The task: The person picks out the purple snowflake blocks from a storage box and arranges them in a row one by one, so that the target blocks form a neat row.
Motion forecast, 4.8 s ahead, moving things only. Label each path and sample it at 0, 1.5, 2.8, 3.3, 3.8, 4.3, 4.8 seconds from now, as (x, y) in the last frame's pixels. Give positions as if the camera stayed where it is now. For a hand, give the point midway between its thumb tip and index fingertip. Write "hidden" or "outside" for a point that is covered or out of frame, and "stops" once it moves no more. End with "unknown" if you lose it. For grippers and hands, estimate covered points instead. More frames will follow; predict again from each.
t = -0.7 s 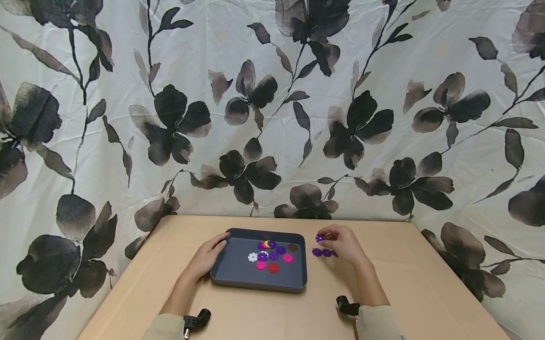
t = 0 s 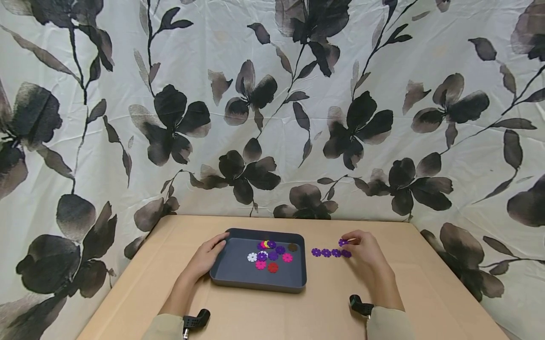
purple snowflake block: (343, 242) (357, 252) stops
right hand: (342, 244) (357, 255) (313, 232) (291, 241) (281, 245) (277, 250) (277, 253)

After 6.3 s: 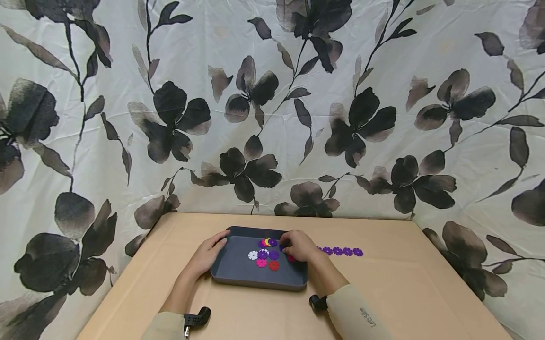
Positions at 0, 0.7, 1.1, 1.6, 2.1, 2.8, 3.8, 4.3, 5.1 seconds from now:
purple snowflake block: (283, 246) (283, 247) (284, 248) (290, 243) (312, 234) (335, 231) (367, 247) stops
right hand: (279, 249) (279, 252) (280, 252) (285, 243) (311, 237) (334, 234) (365, 250) stops

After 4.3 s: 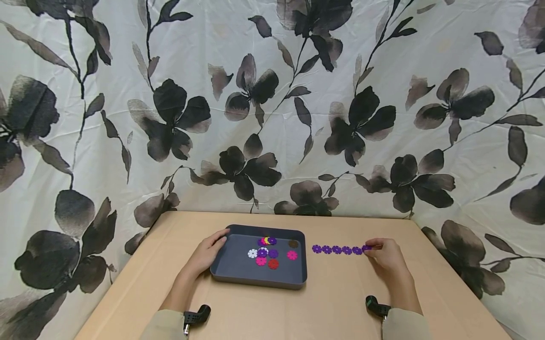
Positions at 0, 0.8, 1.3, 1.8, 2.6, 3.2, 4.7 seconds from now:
right hand: (366, 251) (368, 251) (344, 231) (313, 234) (286, 239) (271, 243) (267, 253)

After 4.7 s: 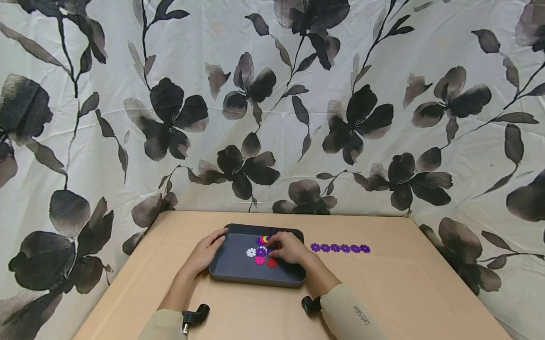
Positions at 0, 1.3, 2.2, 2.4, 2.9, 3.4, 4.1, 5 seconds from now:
purple snowflake block: (271, 251) (275, 246) (289, 234) (298, 232) (321, 227) (338, 225) (364, 231) (371, 241)
right hand: (266, 252) (270, 247) (285, 236) (296, 233) (319, 228) (338, 226) (365, 231) (373, 244)

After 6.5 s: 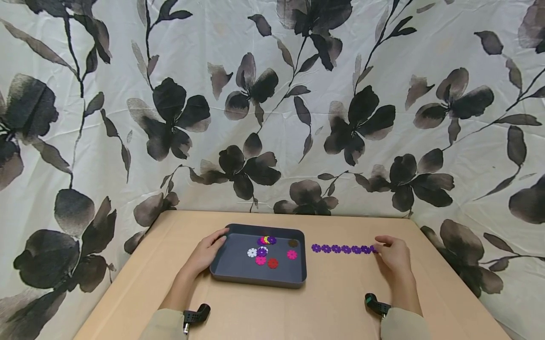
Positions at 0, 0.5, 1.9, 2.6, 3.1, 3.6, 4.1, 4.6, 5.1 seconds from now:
right hand: (376, 244) (349, 227) (288, 234) (271, 236) (269, 240) (269, 243) (269, 247) stops

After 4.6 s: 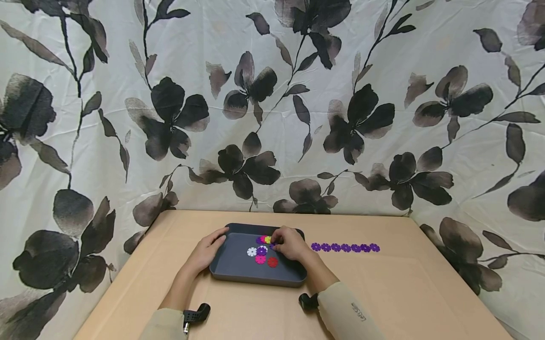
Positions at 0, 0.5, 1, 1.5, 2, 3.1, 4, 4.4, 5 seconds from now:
purple snowflake block: (273, 244) (273, 244) (272, 241) (280, 233) (296, 227) (338, 220) (372, 231) (381, 241) (384, 247)
right hand: (270, 248) (269, 248) (269, 241) (277, 234) (293, 229) (336, 221) (373, 232) (381, 242) (386, 245)

